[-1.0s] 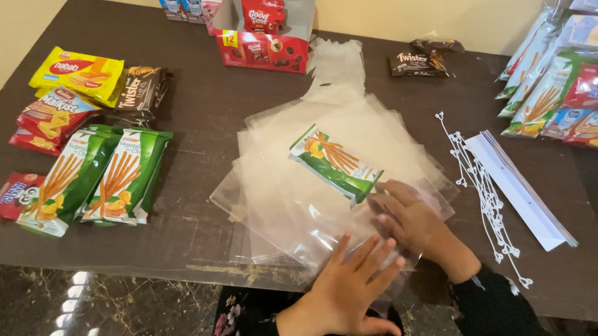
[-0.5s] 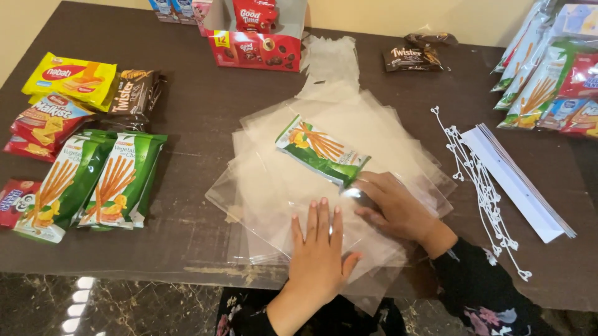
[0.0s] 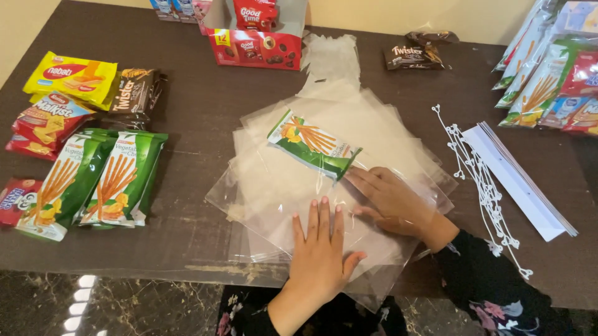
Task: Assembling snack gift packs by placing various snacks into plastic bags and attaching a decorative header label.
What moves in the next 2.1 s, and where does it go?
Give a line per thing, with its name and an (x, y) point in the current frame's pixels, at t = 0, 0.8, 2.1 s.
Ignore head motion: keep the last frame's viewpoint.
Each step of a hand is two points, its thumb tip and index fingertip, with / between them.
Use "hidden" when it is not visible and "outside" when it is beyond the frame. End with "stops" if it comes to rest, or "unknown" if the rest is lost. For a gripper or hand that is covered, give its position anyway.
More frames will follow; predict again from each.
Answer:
green and white vegetable stick snack packet: (314, 145) (304, 142) (296, 138)
right hand: (352, 210)/(346, 176) (341, 194)/(338, 157) (303, 183)/(299, 160)

